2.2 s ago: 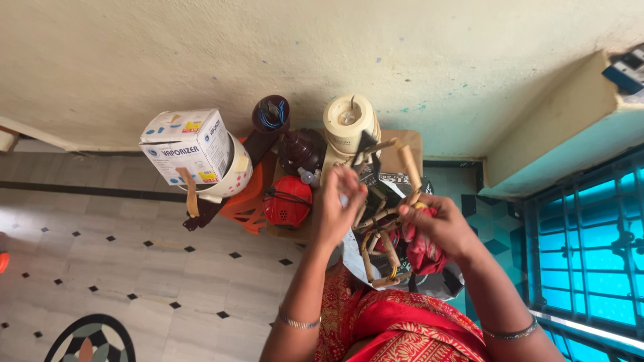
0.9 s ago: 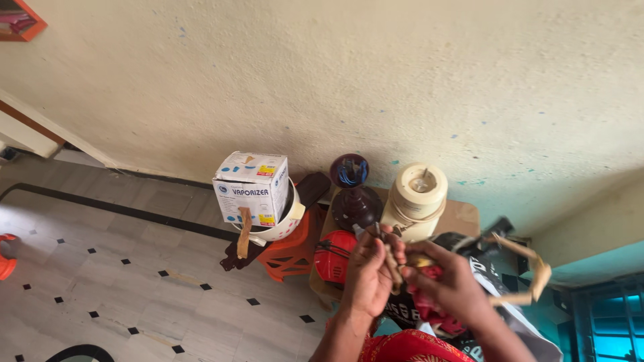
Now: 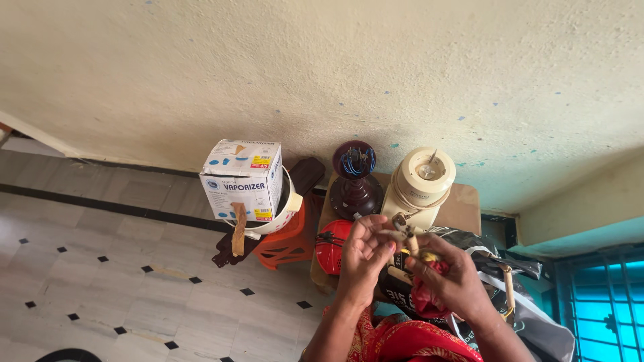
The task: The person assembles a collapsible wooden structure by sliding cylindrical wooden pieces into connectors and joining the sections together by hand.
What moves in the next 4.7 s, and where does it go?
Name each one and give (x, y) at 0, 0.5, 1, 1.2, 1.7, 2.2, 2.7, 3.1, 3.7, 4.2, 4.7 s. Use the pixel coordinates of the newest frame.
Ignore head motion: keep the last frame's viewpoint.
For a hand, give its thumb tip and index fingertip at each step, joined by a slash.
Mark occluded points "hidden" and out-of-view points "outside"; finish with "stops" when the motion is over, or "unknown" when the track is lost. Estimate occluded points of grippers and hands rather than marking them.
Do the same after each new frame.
string of wooden tubes on yellow cord: (410, 246) (416, 256) (426, 261) (423, 264) (414, 267) (422, 273) stops
red cloth: (427, 292) (440, 279) (453, 275) (452, 276) (446, 284) (454, 291) (455, 283) (451, 285) (450, 296) (457, 282) (452, 291)
left hand: (394, 246)/(387, 231) outside (401, 322)/(411, 324) (339, 302)/(344, 290) (300, 257)/(305, 266) (405, 237)/(402, 231) (382, 337)/(368, 282) (334, 290)/(336, 281) (406, 252)/(408, 240) (405, 245)/(402, 231) (395, 235)/(378, 229)
right hand: (412, 266)/(411, 251) (422, 251)/(421, 235) (431, 246)/(428, 230) (429, 247)/(427, 232) (420, 265)/(412, 247) (435, 265)/(420, 252) (436, 259)/(423, 243) (433, 254)/(412, 245) (423, 279)/(412, 261) (427, 271)/(429, 247) (421, 280)/(423, 256)

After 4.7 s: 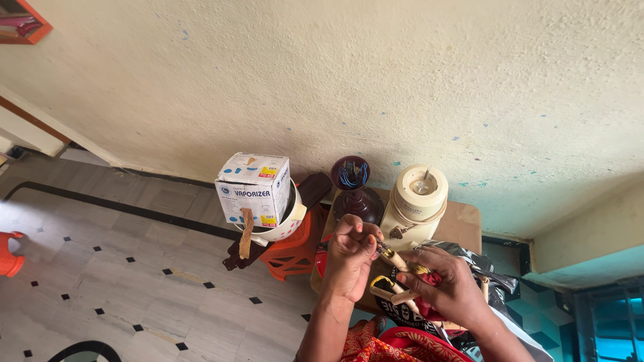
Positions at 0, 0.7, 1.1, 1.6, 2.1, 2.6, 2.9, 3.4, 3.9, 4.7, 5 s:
string of wooden tubes on yellow cord: (399, 274) (398, 280) (393, 287) (395, 285) (401, 290) (410, 291) (412, 293) (410, 295) (406, 298) (416, 306) (410, 308)
red cloth: (427, 292) (425, 298) (420, 297) (419, 290) (416, 292) (420, 298) (416, 303) (418, 303) (419, 306) (424, 319) (417, 317)
left hand: (376, 237)/(361, 231) (377, 234)/(357, 235) (390, 240)/(369, 240) (390, 242)/(375, 237) (393, 247)/(372, 237) (394, 247)/(394, 236) (396, 249)/(396, 241) (396, 248)/(391, 245) (390, 245)/(380, 245) (405, 259)/(398, 257) (408, 255)/(390, 261)
right hand: (398, 279)/(403, 258) (398, 281)/(396, 262) (401, 266)/(391, 260) (403, 259)/(399, 257) (405, 265)/(400, 263) (414, 261)/(408, 259) (417, 261)/(403, 270) (415, 262)/(404, 272) (408, 272)/(401, 268) (416, 269)/(408, 280) (415, 277)/(399, 282)

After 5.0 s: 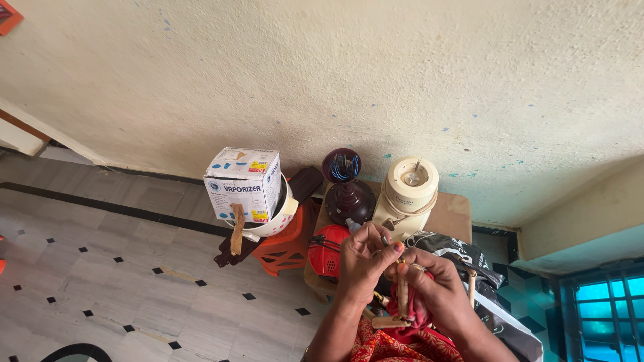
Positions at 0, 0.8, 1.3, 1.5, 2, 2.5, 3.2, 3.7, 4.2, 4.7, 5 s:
string of wooden tubes on yellow cord: (402, 298) (390, 271) (382, 266) (369, 260) (348, 276) (346, 238) (363, 227) (361, 180) (375, 212) (366, 232) (362, 215)
red cloth: (410, 307) (411, 319) (407, 310) (405, 318) (400, 294) (381, 304) (395, 279) (399, 267) (414, 262) stops
left hand: (399, 246)/(382, 252) (385, 234)/(381, 228) (377, 236)/(393, 245) (354, 230)/(364, 232) (256, 229)/(292, 228) (249, 194)/(280, 200) (301, 175)/(319, 181) (355, 193)/(368, 174) (374, 204)/(382, 188) (321, 197)/(330, 200) (318, 199)/(337, 183)
right hand: (406, 267)/(391, 272) (389, 290)/(381, 270) (403, 277)/(383, 262) (384, 287)/(372, 268) (400, 256)/(402, 231) (357, 290)/(350, 269) (371, 272)/(371, 257) (388, 258)/(390, 234) (399, 258)/(407, 244) (399, 265)/(408, 242) (398, 258)/(411, 242)

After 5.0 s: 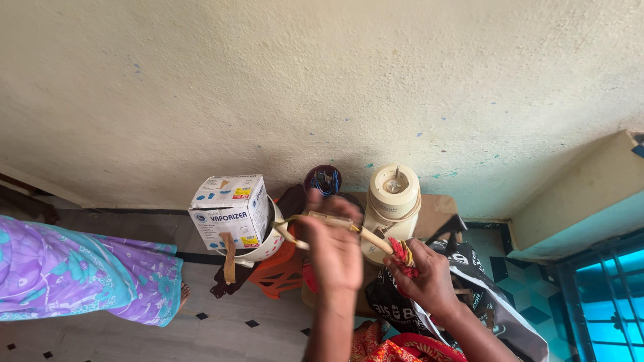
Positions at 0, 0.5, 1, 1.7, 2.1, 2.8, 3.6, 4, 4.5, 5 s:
string of wooden tubes on yellow cord: (347, 225) (340, 235) (334, 238) (355, 218) (359, 223) (357, 231) (344, 235) (348, 231) (353, 238) (364, 228)
red cloth: (402, 263) (395, 263) (391, 266) (399, 266) (402, 263) (413, 286) (398, 262) (402, 278) (408, 286) (408, 286)
left hand: (302, 215)/(319, 198) (299, 223)/(315, 215) (313, 226)/(330, 220) (368, 219)/(367, 197) (382, 240)/(376, 207) (367, 243)/(382, 217) (379, 235)/(371, 233) (375, 247)/(372, 238) (367, 250)/(375, 245) (371, 237)/(371, 236)
right hand: (388, 264)/(398, 246) (389, 265)/(394, 241) (376, 266)/(380, 235) (390, 251)/(390, 236) (399, 256)/(399, 232) (396, 260)/(384, 247) (391, 259)/(385, 232) (385, 261)/(379, 254) (386, 254)/(378, 256) (389, 244)/(386, 262)

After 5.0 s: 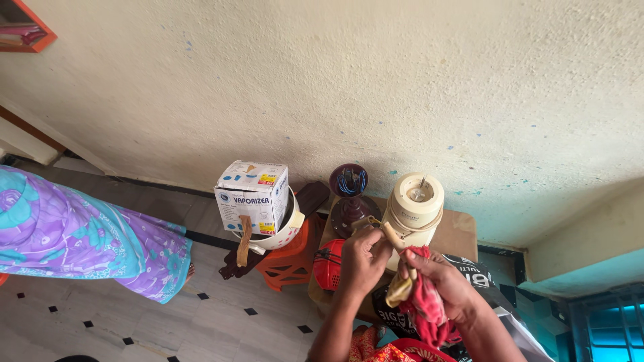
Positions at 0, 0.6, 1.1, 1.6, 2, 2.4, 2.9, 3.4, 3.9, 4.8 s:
string of wooden tubes on yellow cord: (386, 231) (389, 236) (396, 240) (387, 247) (362, 265) (352, 261) (342, 241) (345, 246) (357, 236) (404, 237)
red cloth: (425, 297) (429, 295) (431, 306) (425, 302) (422, 274) (377, 293) (386, 284) (404, 285) (428, 284) (443, 286)
left hand: (392, 242)/(392, 240) (396, 242)/(396, 235) (401, 254)/(415, 247) (377, 238)/(406, 240) (326, 225)/(334, 231) (309, 230)/(316, 238) (325, 233)/(335, 219) (260, 228)/(274, 219) (376, 235)/(389, 225) (410, 234)/(414, 217)
right hand: (410, 251)/(405, 269) (430, 248)/(410, 251) (421, 270)/(409, 275) (406, 268)/(398, 283) (410, 261)/(404, 249) (373, 296)/(373, 279) (393, 288)/(392, 265) (399, 287)/(402, 266) (428, 285)/(433, 267) (448, 293)/(448, 263)

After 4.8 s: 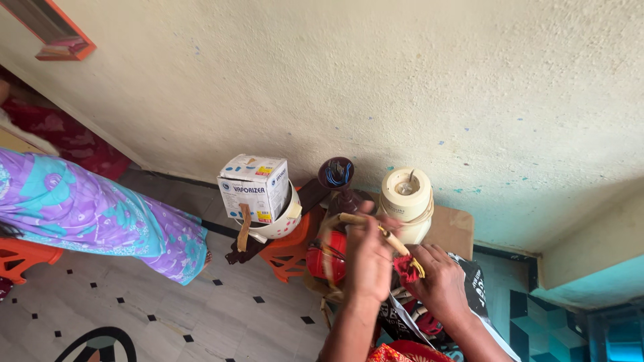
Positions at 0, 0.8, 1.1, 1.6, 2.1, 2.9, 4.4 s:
string of wooden tubes on yellow cord: (367, 223) (364, 229) (381, 233) (398, 242) (407, 245) (404, 242) (402, 245)
red cloth: (406, 271) (418, 298) (414, 303) (415, 300) (422, 303) (420, 305) (423, 308)
left hand: (365, 217)/(373, 203) (370, 220)/(375, 214) (377, 225)/(397, 227) (401, 254)/(402, 252) (399, 252)/(401, 251) (409, 253)/(413, 253) (411, 259)/(411, 255)
right hand: (411, 279)/(411, 250) (405, 277)/(400, 260) (403, 278)/(394, 270) (407, 275)/(409, 270) (425, 263)/(411, 260) (419, 270)/(409, 269) (419, 274)/(409, 273)

